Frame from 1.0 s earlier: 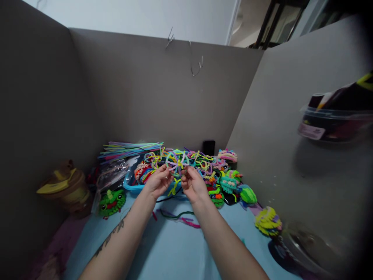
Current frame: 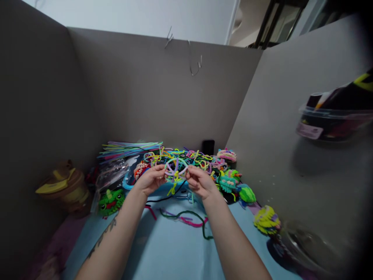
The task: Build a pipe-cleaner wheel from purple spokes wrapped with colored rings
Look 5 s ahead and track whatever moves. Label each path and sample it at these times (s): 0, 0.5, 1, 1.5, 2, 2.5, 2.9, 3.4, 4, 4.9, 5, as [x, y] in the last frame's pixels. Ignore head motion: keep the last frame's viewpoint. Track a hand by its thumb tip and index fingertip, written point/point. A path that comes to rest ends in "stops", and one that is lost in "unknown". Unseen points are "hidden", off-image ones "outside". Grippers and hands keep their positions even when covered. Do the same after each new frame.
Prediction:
purple and mint pipe-cleaner wheel: [176, 169] [175, 166] [175, 161] [175, 160] [176, 165] [177, 166] [176, 172] [175, 177] [177, 182] stops
left hand: [168, 172]/[168, 168] [166, 169]/[165, 163] [170, 169]/[165, 165] [169, 168]/[164, 164] [167, 168]/[167, 162] [170, 169]/[170, 166] [173, 173]/[173, 170] [173, 179]/[172, 176] [175, 178]/[175, 182] [175, 182]/[175, 186] [175, 181]/[175, 186]
right hand: [187, 168]/[190, 172] [188, 166]/[188, 166] [173, 175]/[178, 172] [175, 173]/[179, 172] [191, 164]/[192, 165] [188, 166]/[188, 166] [181, 172]/[177, 170] [178, 177]/[175, 180] [181, 176]/[179, 180] [178, 177]/[177, 181] [178, 176]/[176, 178]

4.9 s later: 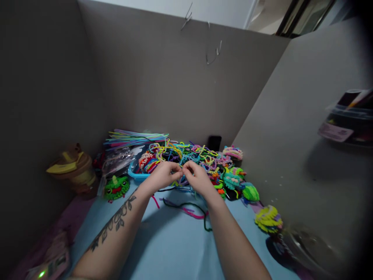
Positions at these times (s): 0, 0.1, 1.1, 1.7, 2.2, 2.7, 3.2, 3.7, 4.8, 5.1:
purple and mint pipe-cleaner wheel: [182, 175] [182, 175] [181, 162] [180, 162] [182, 170] [182, 169] [183, 163] [185, 162] [188, 164] [189, 162]
left hand: [181, 174]/[181, 178] [181, 173]/[180, 178] [184, 168]/[182, 169] [182, 167]/[181, 169] [182, 167]/[181, 166] [184, 171]/[183, 165] [184, 162]/[181, 158] [184, 160]/[181, 162] [186, 163]/[184, 169] [186, 162]/[184, 169]
right hand: [184, 169]/[184, 173] [185, 168]/[183, 170] [187, 168]/[183, 169] [185, 169]/[183, 172] [187, 167]/[184, 168] [187, 168]/[185, 170] [187, 164]/[186, 164] stops

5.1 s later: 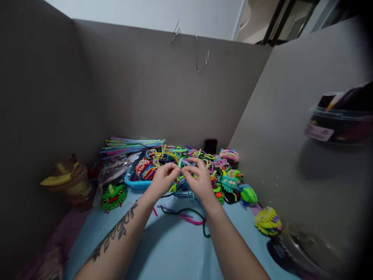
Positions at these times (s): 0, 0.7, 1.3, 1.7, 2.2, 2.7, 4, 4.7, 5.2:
left hand: [181, 168]/[179, 175] [181, 167]/[178, 172] [183, 171]/[179, 171] [183, 170]/[177, 172] [180, 172]/[172, 166] [175, 169]/[168, 164] [170, 166]/[168, 168] [181, 170]/[180, 172] [182, 169]/[181, 171]
right hand: [184, 170]/[180, 172] [187, 168]/[183, 168] [187, 168]/[183, 171] [186, 170]/[182, 172] [183, 173]/[180, 175] [183, 173]/[182, 164] [188, 165]/[186, 162] [191, 163]/[192, 161] [184, 167]/[184, 169]

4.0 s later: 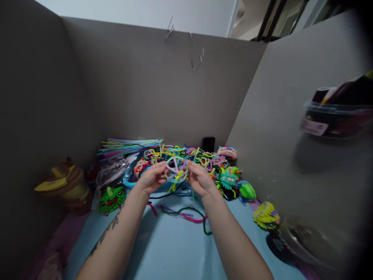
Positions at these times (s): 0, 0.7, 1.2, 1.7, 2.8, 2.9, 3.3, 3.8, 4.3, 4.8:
purple and mint pipe-cleaner wheel: [177, 169] [180, 166] [178, 162] [176, 167] [176, 165] [176, 166] [179, 166] [178, 165] [183, 163] [178, 165]
left hand: [168, 166]/[166, 168] [179, 170]/[179, 172] [181, 169]/[180, 171] [178, 173]/[179, 176] [180, 169]/[181, 173] [178, 170]/[180, 174] [179, 169]/[180, 168] [181, 172]/[181, 174] [177, 171]/[174, 163] [170, 171]/[169, 161]
right hand: [187, 164]/[184, 161] [189, 162]/[191, 161] [183, 166]/[182, 168] [184, 171]/[182, 171] stops

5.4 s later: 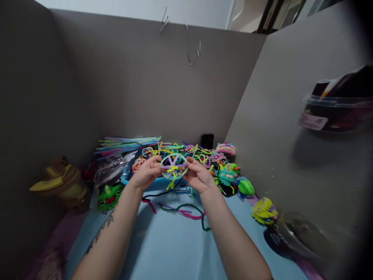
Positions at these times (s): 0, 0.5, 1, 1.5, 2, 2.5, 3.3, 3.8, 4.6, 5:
purple and mint pipe-cleaner wheel: [174, 166] [176, 165] [175, 163] [179, 168] [175, 183] [173, 181] [170, 168] [174, 161] [160, 207] [165, 206]
left hand: [165, 170]/[162, 161] [164, 163]/[166, 161] [173, 168]/[173, 172] [175, 169]/[175, 174] [176, 170]/[173, 178] [175, 170]/[172, 176] [161, 158]/[165, 161] [167, 162]/[166, 166] [159, 208]/[159, 211] [164, 213]/[163, 221]
right hand: [186, 164]/[188, 159] [187, 164]/[190, 159] [187, 160]/[187, 159] [185, 164]/[189, 159] [175, 172]/[179, 170] [177, 169]/[179, 169] [179, 166]/[182, 169] [182, 163]/[185, 166] [168, 211]/[168, 204] [171, 212]/[168, 215]

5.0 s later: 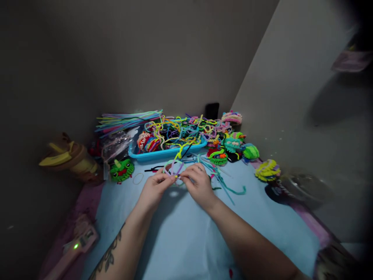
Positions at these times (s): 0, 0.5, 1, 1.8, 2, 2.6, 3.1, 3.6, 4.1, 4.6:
left hand: [176, 177]/[175, 183] [175, 180]/[174, 186] [168, 175]/[172, 173] [167, 173]/[173, 172] [164, 172]/[170, 174] [169, 176]/[170, 178] [174, 180]/[175, 182] stops

